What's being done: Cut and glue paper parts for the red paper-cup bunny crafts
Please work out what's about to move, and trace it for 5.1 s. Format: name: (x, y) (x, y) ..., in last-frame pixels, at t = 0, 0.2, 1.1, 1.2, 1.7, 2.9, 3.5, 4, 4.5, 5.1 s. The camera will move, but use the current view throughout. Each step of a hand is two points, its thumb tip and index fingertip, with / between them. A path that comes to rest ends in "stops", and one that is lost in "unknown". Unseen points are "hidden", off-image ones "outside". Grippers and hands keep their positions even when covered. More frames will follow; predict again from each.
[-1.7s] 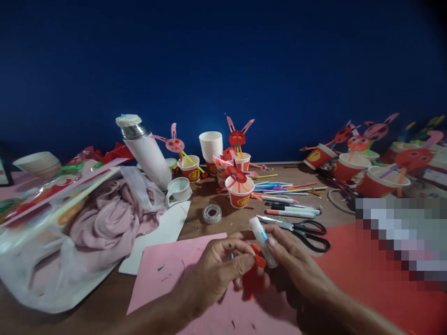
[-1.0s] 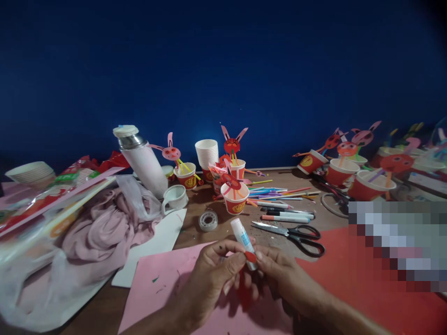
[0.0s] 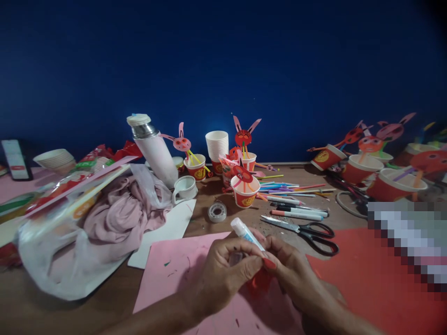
white glue stick: (249, 237) (248, 238) (246, 236) (246, 237) (247, 236) (246, 233) (241, 233) (248, 244) (252, 238) (272, 272)
small red paper cutout: (269, 264) (269, 263) (266, 255) (268, 256) (267, 256) (264, 253) (248, 227) (260, 250) (249, 241) (283, 322)
left hand: (265, 259)/(269, 264) (266, 259)/(268, 266) (262, 253)/(263, 257) (262, 255)/(265, 260) (262, 253)/(265, 258) (258, 249)/(262, 255) (248, 227)/(247, 227) (259, 250)/(258, 251) (250, 238)/(254, 245) (282, 312)/(290, 325)
right hand: (260, 252)/(257, 262) (263, 250)/(260, 270) (259, 251)/(260, 264) (263, 243)/(260, 276) (263, 241)/(260, 278) (262, 245)/(255, 274) (255, 269)/(253, 260) (238, 271)/(240, 255) (264, 284)/(261, 276) (279, 241)/(274, 233)

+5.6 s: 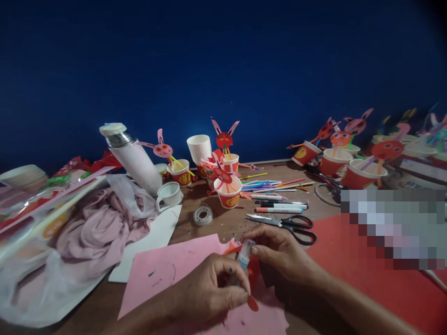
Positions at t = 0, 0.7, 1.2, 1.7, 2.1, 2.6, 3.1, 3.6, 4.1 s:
white glue stick: (244, 260) (254, 239) (291, 190) (294, 186) stops
translucent glue stick cap: (248, 248) (265, 218) (294, 183) (297, 180) stops
small red paper cutout: (252, 303) (238, 295) (227, 256) (220, 230) (219, 233) (229, 222) (224, 230) (228, 239) (253, 193)
left hand: (242, 298)/(250, 307) (237, 285)/(240, 285) unknown
right hand: (248, 249)/(242, 242) (268, 216)/(263, 209) (297, 182)/(291, 175) (247, 216)/(244, 220) (228, 233)/(224, 237) (230, 221)/(237, 229) (225, 230)/(231, 235) (227, 234)/(234, 240) (254, 195)/(260, 200)

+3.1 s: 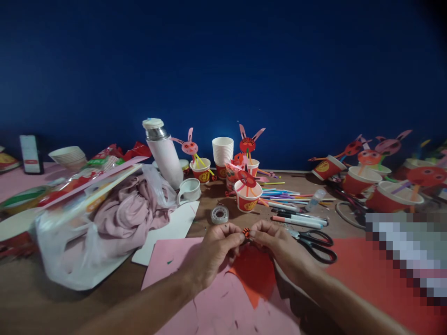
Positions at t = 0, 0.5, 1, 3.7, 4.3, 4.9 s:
small red paper cutout: (246, 233) (248, 241) (277, 201) (268, 204) (268, 205) (272, 205)
left hand: (245, 237)/(240, 239) (244, 243)/(241, 245) (253, 231)/(254, 229) (273, 209)/(269, 209) unknown
right hand: (248, 233)/(253, 239) (249, 237)/(255, 244) (277, 202)/(282, 208) (272, 205)/(264, 205) (274, 206)/(266, 206) (276, 205)/(270, 208)

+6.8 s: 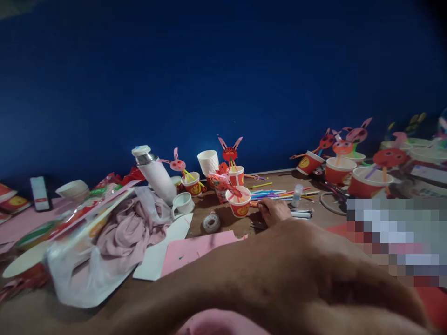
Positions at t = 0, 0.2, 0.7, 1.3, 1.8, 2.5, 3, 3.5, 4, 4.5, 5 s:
left hand: outside (273, 277)/(276, 292) (235, 212)/(228, 189) (241, 202)/(236, 191) (241, 200)/(235, 190) (242, 201)/(234, 192) (241, 200)/(234, 191) (241, 198)/(235, 189) (241, 198)/(236, 188) (240, 197)/(233, 189) (236, 197)/(228, 188)
right hand: (260, 204)/(257, 207) (261, 203)/(257, 207) (259, 203)/(256, 206) (260, 202)/(254, 202) (261, 202)/(255, 200) (261, 203)/(256, 202) (261, 202)/(255, 200) (262, 202)/(257, 197) (262, 201)/(256, 201) (262, 203)/(255, 196) (263, 202)/(260, 203)

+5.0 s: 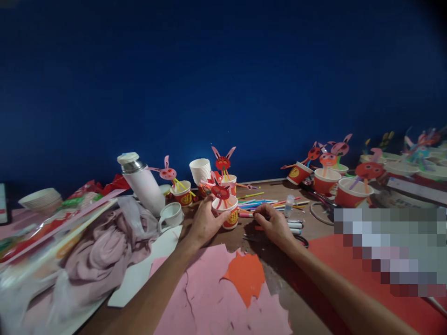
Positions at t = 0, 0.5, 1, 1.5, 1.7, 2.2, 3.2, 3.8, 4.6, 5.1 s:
left hand: (230, 209)/(221, 199) (234, 211)/(226, 202) (234, 212)/(228, 204) (233, 213)/(228, 204) (233, 213)/(229, 204) (234, 213)/(226, 203) stops

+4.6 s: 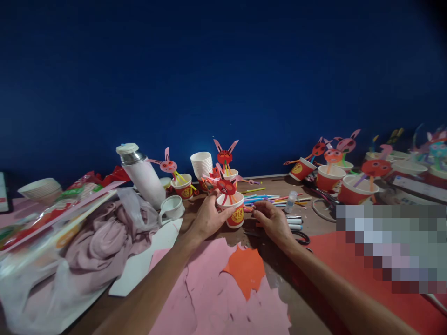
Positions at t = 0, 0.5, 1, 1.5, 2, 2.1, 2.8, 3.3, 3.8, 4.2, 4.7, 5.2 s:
red paper-cup bunny: (232, 210) (232, 210) (231, 210) (240, 218) (249, 207) (250, 200) (274, 167) (275, 173) stops
left hand: (234, 206)/(227, 195) (235, 206)/(227, 194) (236, 206)/(229, 193) (244, 215)/(234, 191) (229, 198)/(226, 183) (224, 197)/(224, 183) (219, 196)/(219, 192) (225, 201)/(226, 199) (226, 204)/(227, 201) (225, 202)/(226, 200) stops
right hand: (253, 210)/(252, 207) (257, 207)/(253, 204) (257, 206)/(256, 199) (245, 221)/(246, 198) (250, 206)/(254, 183) (253, 199)/(258, 177) (274, 167)/(280, 150) (275, 175)/(278, 163) (275, 177)/(275, 164) (276, 179)/(276, 165) (279, 178)/(279, 162) (308, 169)/(303, 160)

